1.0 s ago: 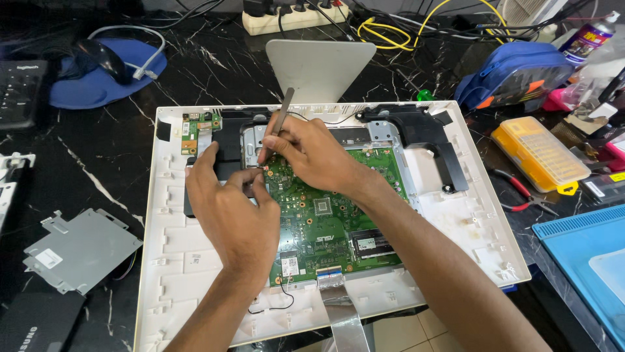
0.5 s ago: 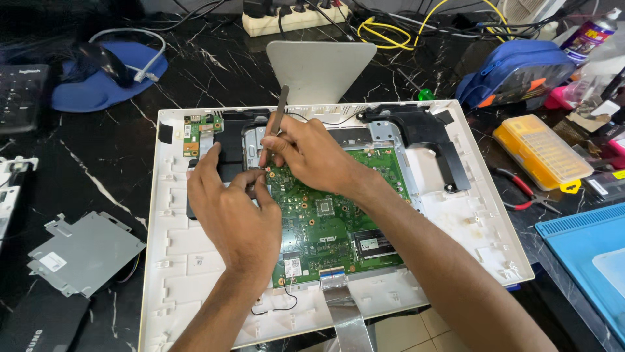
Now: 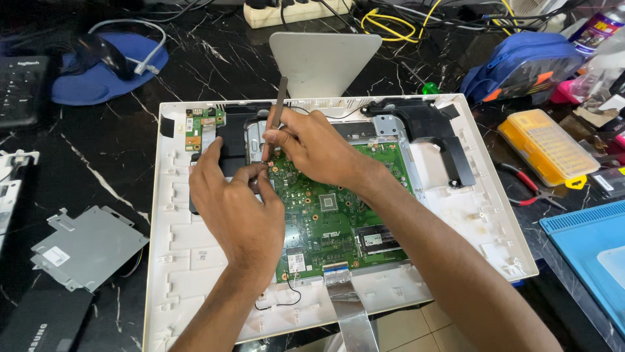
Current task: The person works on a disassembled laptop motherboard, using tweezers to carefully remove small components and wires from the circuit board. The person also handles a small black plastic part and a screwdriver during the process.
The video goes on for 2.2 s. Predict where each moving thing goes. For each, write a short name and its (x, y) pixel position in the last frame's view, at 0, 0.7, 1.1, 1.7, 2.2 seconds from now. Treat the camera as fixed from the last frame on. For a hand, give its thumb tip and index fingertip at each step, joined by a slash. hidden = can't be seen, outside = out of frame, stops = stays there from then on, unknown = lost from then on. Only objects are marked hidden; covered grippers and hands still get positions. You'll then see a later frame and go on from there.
metal tweezers: (276, 117) (280, 115) (294, 103) (306, 129) (307, 132)
left hand: (258, 174)/(260, 167) (258, 174)/(260, 169) (248, 164)/(255, 150) (275, 193)/(263, 160) (274, 192)/(264, 156)
right hand: (265, 131)/(269, 138) (268, 131)/(269, 137) (276, 118)/(270, 121) (286, 144)/(279, 145) (285, 143)/(279, 147)

